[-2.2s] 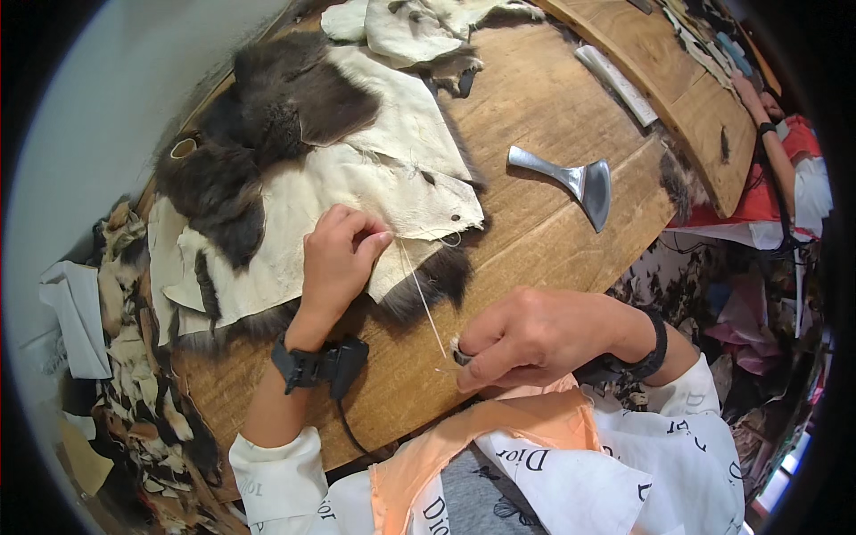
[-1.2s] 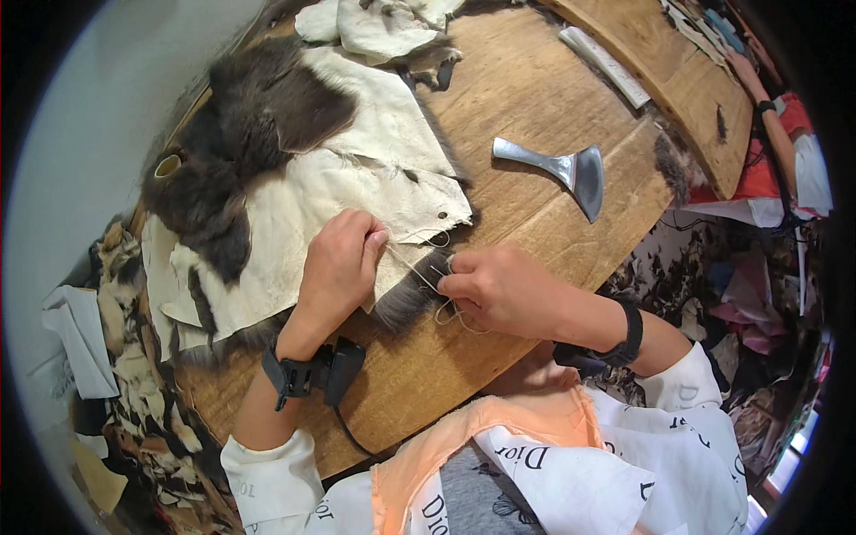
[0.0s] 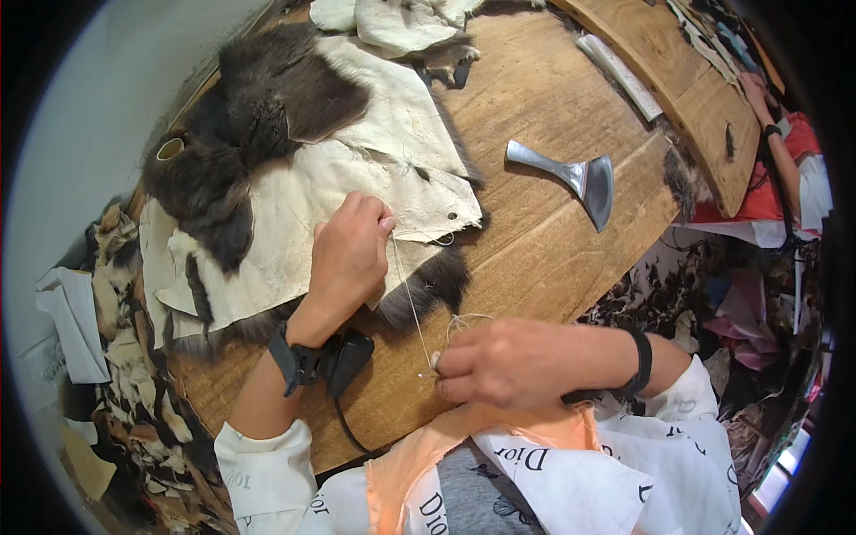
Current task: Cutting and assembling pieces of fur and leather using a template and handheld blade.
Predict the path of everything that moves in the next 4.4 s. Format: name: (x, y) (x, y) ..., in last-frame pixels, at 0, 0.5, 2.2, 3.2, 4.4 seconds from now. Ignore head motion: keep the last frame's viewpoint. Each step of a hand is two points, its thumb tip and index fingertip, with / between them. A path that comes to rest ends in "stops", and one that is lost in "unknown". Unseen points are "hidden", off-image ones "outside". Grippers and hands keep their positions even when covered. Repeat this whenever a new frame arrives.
white sewing thread with needle: (417, 321) (417, 270) hidden (289, 173) (304, 180)
small triangular fur patch: (415, 267) (415, 267) (415, 267) (402, 262) (390, 260)
left hand: (387, 219)/(382, 221) (388, 235)/(385, 216) (156, 166)/(130, 153) (384, 268)/(371, 267) (379, 278)/(363, 261)
right hand: (467, 400)/(469, 387) (439, 284)/(428, 279) outside (388, 230)/(387, 228) (391, 244)/(379, 236)

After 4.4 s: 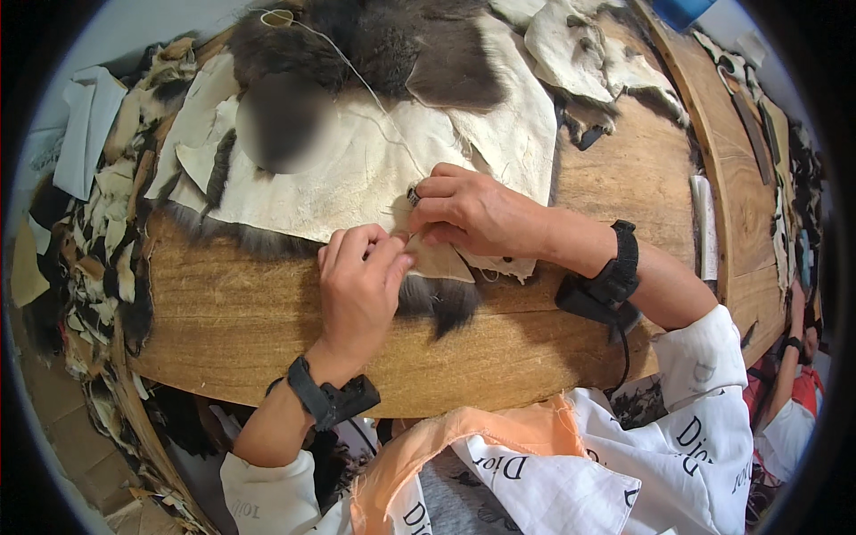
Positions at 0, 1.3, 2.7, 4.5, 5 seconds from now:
white sewing thread with needle: (391, 131) (373, 93) (389, 309) (399, 273) (545, 185)
small triangular fur patch: (435, 265) (416, 269) (413, 265) (399, 276) (410, 267)
left hand: (403, 264)/(399, 241) (399, 238)/(400, 232) (408, 228)/(402, 216) (391, 240)/(391, 230) (395, 252)/(396, 233)
right hand: (433, 242)/(426, 227) (436, 230)/(415, 192) (426, 404)/(414, 377) (415, 268)/(397, 259) (770, 114)/(757, 93)

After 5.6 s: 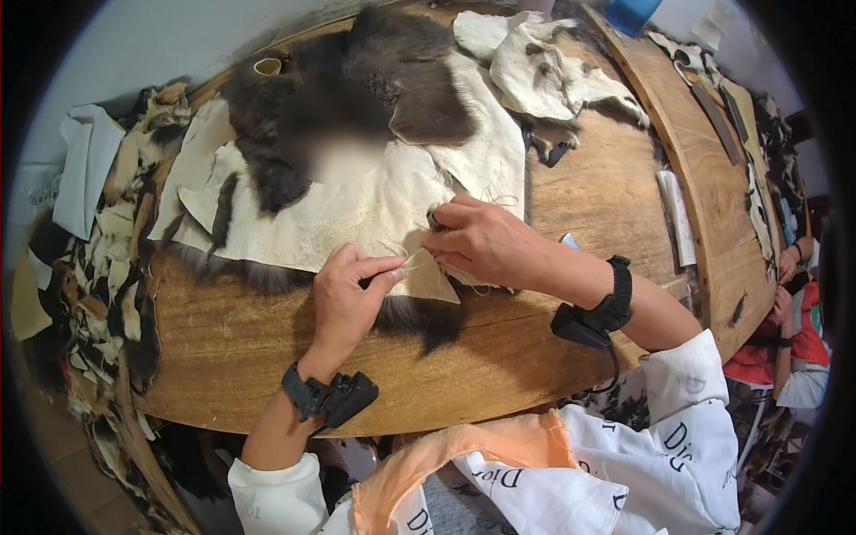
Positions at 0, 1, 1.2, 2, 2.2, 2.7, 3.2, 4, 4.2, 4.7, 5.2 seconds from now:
white sewing thread with needle: (415, 257) (416, 291) (416, 298) (433, 271) (415, 278) (406, 295) (414, 296) (486, 339) (447, 342) (427, 304) (469, 316)
left hand: (395, 275)/(395, 256) (408, 294)/(413, 277) (399, 283)/(395, 266) (436, 285)/(443, 267) (423, 293)/(430, 269) (380, 268)/(379, 254) (392, 267)/(400, 252) (381, 249)/(382, 251) (391, 253)/(393, 249) (386, 270)/(390, 249) (390, 261)/(386, 261)
right hand: (443, 258)/(430, 245) (444, 309)/(434, 301) (433, 306)/(425, 301) (457, 247)/(451, 239) (444, 258)/(438, 251) (438, 303)/(435, 299) (435, 297)/(435, 295) (554, 371)/(540, 372) (506, 383)/(494, 386) (441, 311)/(432, 307) (531, 348)/(517, 347)

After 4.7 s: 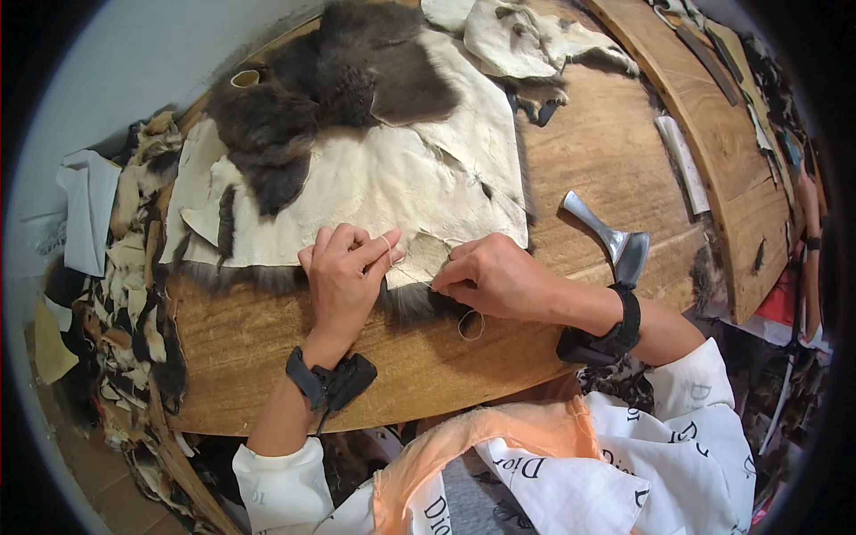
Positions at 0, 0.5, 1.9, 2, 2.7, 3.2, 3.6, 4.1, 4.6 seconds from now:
silver fan-shaped blade: (613, 241) (613, 241) (613, 241) (613, 241) (611, 151) (463, 209) (467, 227) (430, 206) (427, 212)
white sewing thread with needle: (435, 284) (476, 290) (465, 257) (465, 259) (469, 279) (472, 293) (489, 289) (476, 383) (476, 383)
small triangular fur patch: (419, 265) (419, 265) (419, 265) (419, 265) (471, 288) (424, 271) (424, 271) (426, 273) (433, 272)
left hand: (392, 256)/(392, 234) (394, 246)/(390, 246) (439, 236)/(434, 235) (442, 257)/(444, 227) (476, 265)/(474, 259) (470, 323)/(469, 313) (502, 315)/(507, 314) (399, 280)/(380, 265) (398, 279)/(387, 279)
right hand: (452, 289)/(442, 286) (546, 316)/(531, 316) (673, 140)/(672, 131) (623, 192)/(628, 173) (601, 156)/(584, 142) (455, 236)/(445, 242) (465, 256)/(452, 253) (418, 239)/(408, 246) (418, 244)/(412, 251)

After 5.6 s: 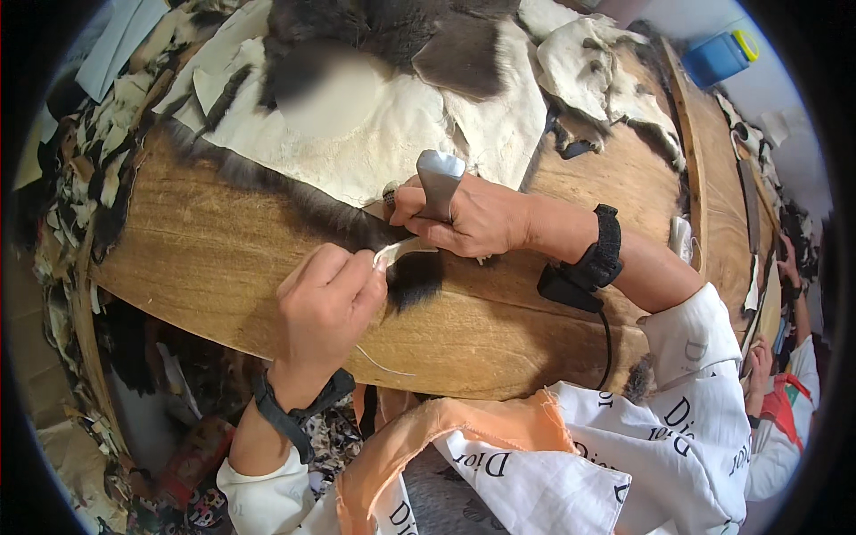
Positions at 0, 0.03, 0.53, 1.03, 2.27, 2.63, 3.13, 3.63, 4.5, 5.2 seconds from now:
large dark fur pelt with cream leather backing: (368, 96) (368, 96) (368, 96) (368, 96) (353, 82) (374, 96) (370, 96) (323, 148) (245, 177) (287, 161)
silver fan-shaped blade: (437, 198) (438, 198) (502, 159) (623, 188) hidden hidden (623, 239) stops
small triangular fur patch: (408, 251) (409, 251) (354, 247) stops
ragged cream and dark fur scrap: (599, 78) (599, 78) (599, 78) (599, 78) (599, 78) (630, 81) (635, 100) stops
left hand: (376, 270)/(371, 267) (377, 273)/(373, 268) (176, 367)/(159, 354) (145, 220)/(133, 192) (211, 105)/(216, 80) (143, 95)/(139, 67) (346, 204)/(387, 164) (207, 249)/(233, 245) (168, 320)/(182, 298) (152, 322)/(174, 302)
right hand: (420, 229)/(407, 220) (421, 230)/(407, 220) (466, 181)/(462, 183) (619, 206)/(625, 193) (517, 109)/(524, 97) (556, 100)/(572, 79) (573, 161)/(576, 151) (488, 161)/(483, 141) (282, 83)/(279, 81) (470, 135)/(473, 119)

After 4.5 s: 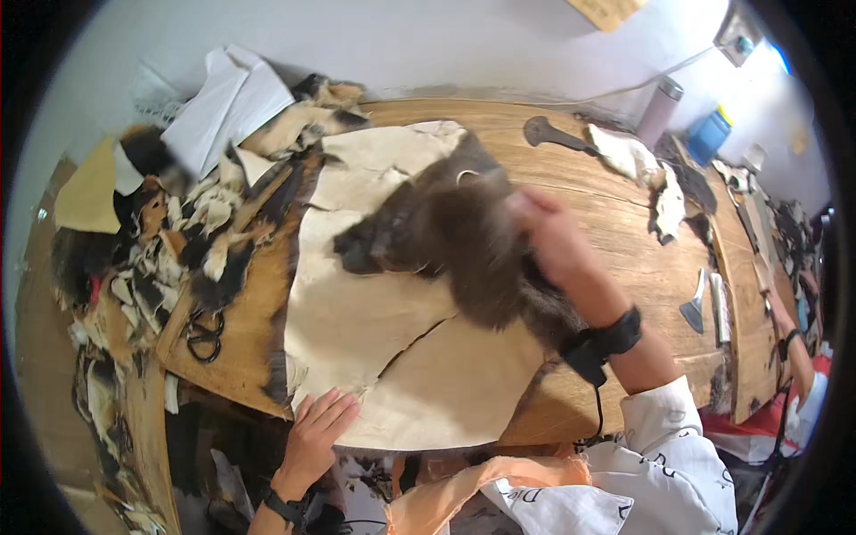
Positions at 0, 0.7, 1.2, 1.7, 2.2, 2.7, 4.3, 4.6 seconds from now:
large dark fur pelt with cream leather backing: (408, 294) (453, 283) (450, 280) (474, 284) (451, 266) (475, 226) (534, 211) (487, 215)
small triangular fur patch: (547, 347) (547, 347) (547, 347) (558, 344) (584, 303) hidden hidden hidden
left hand: (329, 430)/(355, 408) (306, 432)/(349, 412) (337, 429)/(347, 409) (334, 434)/(329, 412) (244, 260)/(277, 244) (366, 139)/(360, 126) (303, 253)/(309, 255) (107, 230)/(112, 232)
right hand: (511, 221)/(502, 218) (610, 259)/(611, 249) (679, 221)/(679, 218) (683, 290)/(687, 279) (700, 230)/(700, 218) (647, 207)/(648, 203) (686, 233)/(688, 219) (494, 244)/(490, 219)

